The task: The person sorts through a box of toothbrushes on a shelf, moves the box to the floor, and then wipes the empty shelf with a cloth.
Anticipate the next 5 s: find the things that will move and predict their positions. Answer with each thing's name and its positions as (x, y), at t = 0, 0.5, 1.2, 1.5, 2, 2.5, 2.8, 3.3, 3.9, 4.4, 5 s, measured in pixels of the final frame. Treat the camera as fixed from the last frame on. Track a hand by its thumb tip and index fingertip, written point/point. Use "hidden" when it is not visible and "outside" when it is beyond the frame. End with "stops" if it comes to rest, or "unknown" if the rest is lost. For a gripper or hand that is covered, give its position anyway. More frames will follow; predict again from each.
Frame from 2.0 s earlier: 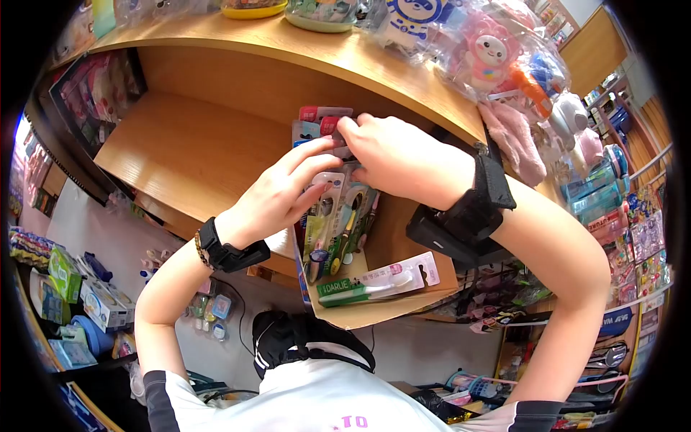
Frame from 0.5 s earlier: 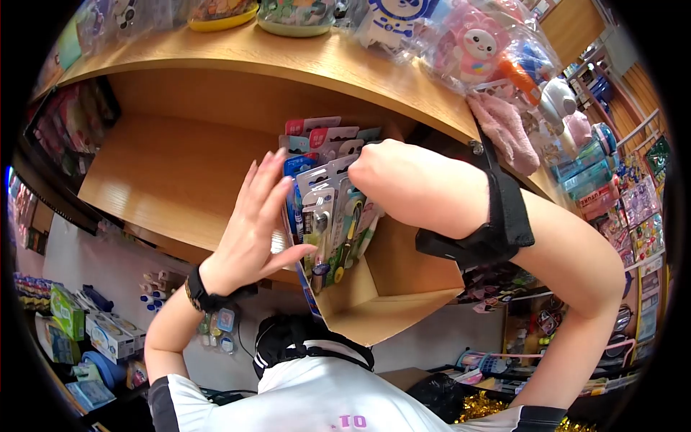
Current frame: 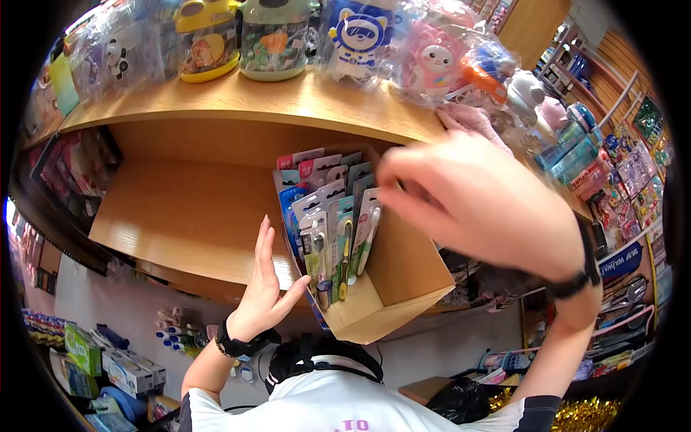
cardboard box of toothbrushes: (362, 246) (360, 245) (348, 269) (345, 307) (332, 399) (302, 396) (299, 380) (283, 357) (272, 354) stops
left hand: (306, 281)/(271, 225) (320, 315)/(282, 278) (338, 349)/(291, 316) (355, 386)/(320, 352) outside/(306, 418) (327, 428)/(295, 416) (314, 405)/(292, 399) (293, 393)/(289, 395) (310, 403)/(311, 403) (315, 400)/(310, 399) (294, 398)/(296, 393)
right hand: (403, 204)/(410, 194) (406, 332)/(411, 312) (471, 333)/(473, 320) (461, 321)/(431, 282) (400, 411)/(366, 392) (322, 391)/(304, 377) (310, 371)/(305, 368) (298, 357)/(300, 358) (283, 362)/(284, 364) (312, 353)/(311, 349) (387, 376)/(387, 376)

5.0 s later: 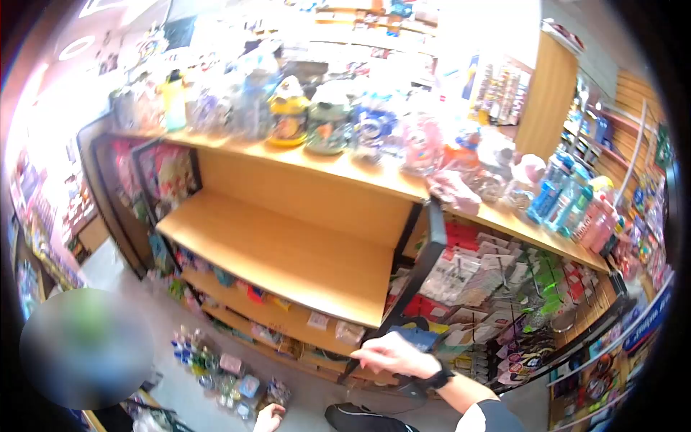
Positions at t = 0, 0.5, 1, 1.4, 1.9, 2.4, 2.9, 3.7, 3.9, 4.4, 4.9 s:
pink cloth: (455, 191) (447, 186) (478, 218) (267, 389) (360, 298) (261, 269) (334, 293) (377, 258) (328, 247) (348, 291) (243, 260)
left hand: (279, 414)/(283, 410) (308, 365)/(312, 357) (254, 390)/(260, 384) (256, 401)/(259, 371) (265, 358)/(268, 341) (252, 353)/(247, 338) (246, 367)/(238, 351) (249, 348)/(243, 338) (245, 347)/(240, 336) (217, 371)/(216, 357) (190, 374)/(190, 367)
right hand: (359, 356)/(362, 365) (450, 201)/(447, 172) (493, 226)/(490, 212) (262, 394)/(270, 373) (351, 308)/(363, 293) (246, 275)/(255, 256) (326, 306)/(334, 291) (358, 250)/(376, 245) (312, 252)/(323, 244) (334, 292)/(340, 290) (229, 269)/(238, 254)

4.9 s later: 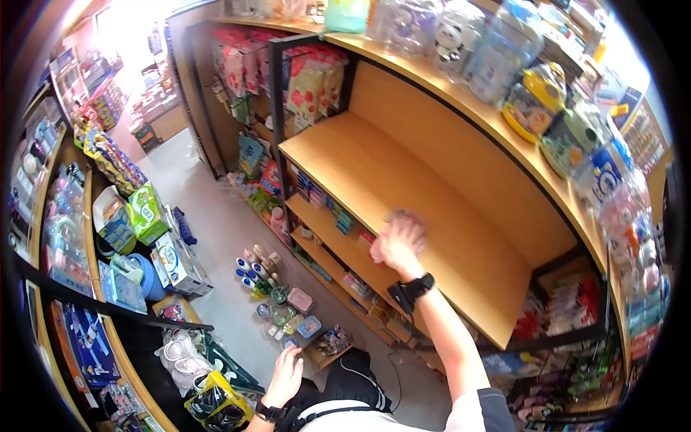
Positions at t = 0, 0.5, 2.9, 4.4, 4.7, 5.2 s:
pink cloth: (401, 231) (291, 145) (317, 143) (378, 175) (342, 145) (334, 127)
left hand: (301, 362)/(299, 351) (312, 356)/(304, 349) (325, 376)/(317, 370) (364, 239)/(362, 235) (372, 175)/(365, 172) (375, 177)/(367, 175)
right hand: (381, 238)/(395, 220) (276, 149)/(288, 129) (306, 145)/(306, 136) (366, 178)/(373, 161) (335, 148)/(336, 136) (322, 129)/(324, 122)

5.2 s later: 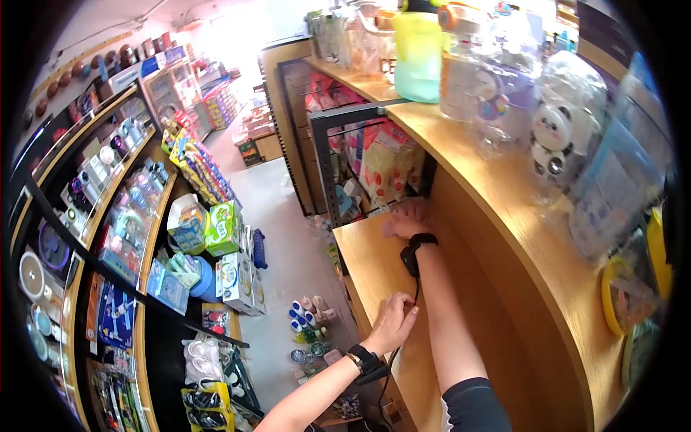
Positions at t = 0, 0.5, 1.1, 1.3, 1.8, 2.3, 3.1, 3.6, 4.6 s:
pink cloth: (405, 217) (458, 372) (536, 420) (528, 398) (466, 283) (417, 216) (398, 258) (347, 402) outside
left hand: (414, 308)/(408, 300) (393, 288)/(395, 281) (407, 303)/(408, 296) (407, 302)/(407, 295) (411, 312)/(411, 303) (418, 317)/(413, 304) (422, 322)/(415, 314) (279, 420)/(283, 417) outside/(284, 424)
right hand: (389, 218)/(396, 207) (443, 381)/(456, 361) (527, 421)/(543, 408) (513, 401)/(526, 384) (450, 284)/(466, 263) (395, 211)/(425, 201) (406, 247)/(396, 248) (380, 395)/(370, 382) outside

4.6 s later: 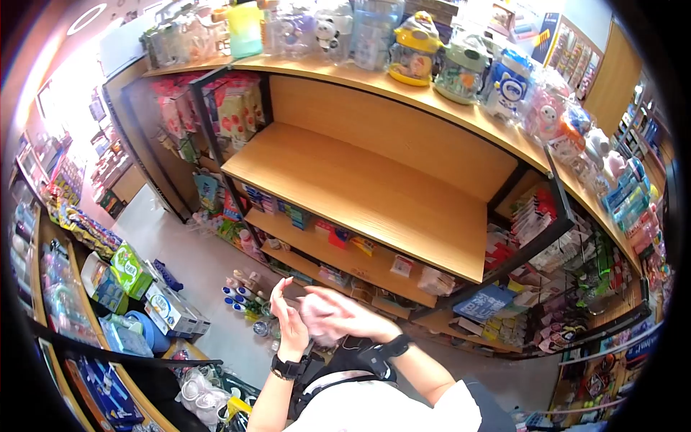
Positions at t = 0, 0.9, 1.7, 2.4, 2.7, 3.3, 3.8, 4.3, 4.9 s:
pink cloth: (321, 318) (344, 205) (359, 217) (449, 259) (373, 224) (255, 172) (238, 165) (313, 194) (481, 257)
left hand: (288, 308)/(284, 280) (264, 318)/(272, 317) (283, 332)/(293, 335) (341, 316)/(346, 318) (293, 319)/(300, 319) (247, 354)/(253, 351) (261, 365)/(261, 362) (287, 341)/(292, 343) (330, 333)/(332, 335)
right hand: (324, 323)/(310, 289) (321, 218)/(321, 196) (348, 233)/(338, 225) (440, 274)/(437, 253) (370, 240)/(356, 217) (239, 179)/(241, 162) (222, 167)/(228, 153) (297, 212)/(295, 192) (478, 268)/(489, 245)

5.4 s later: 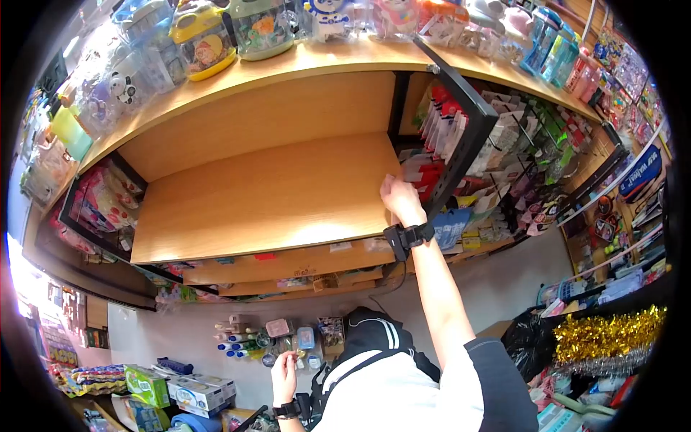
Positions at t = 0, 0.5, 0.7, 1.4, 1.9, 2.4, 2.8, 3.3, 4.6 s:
pink cloth: (389, 186) (381, 140) (380, 141) (398, 211) (367, 136) (370, 132) (372, 99) (368, 99) (365, 132)
left hand: (290, 356)/(294, 354) (290, 338)/(292, 334) (292, 333)/(293, 330) (295, 378)/(296, 374) (296, 371)/(295, 365) (303, 325)/(302, 321) (312, 322)/(311, 317) (306, 323)/(305, 318) (295, 335)/(294, 331)
right hand: (386, 188)/(393, 180) (377, 136)/(382, 134) (375, 135)/(381, 134) (398, 209)/(395, 195) (367, 125)/(362, 128) (376, 126)/(370, 123) (385, 83)/(385, 87) (365, 79)/(390, 78) (365, 126)/(358, 132)

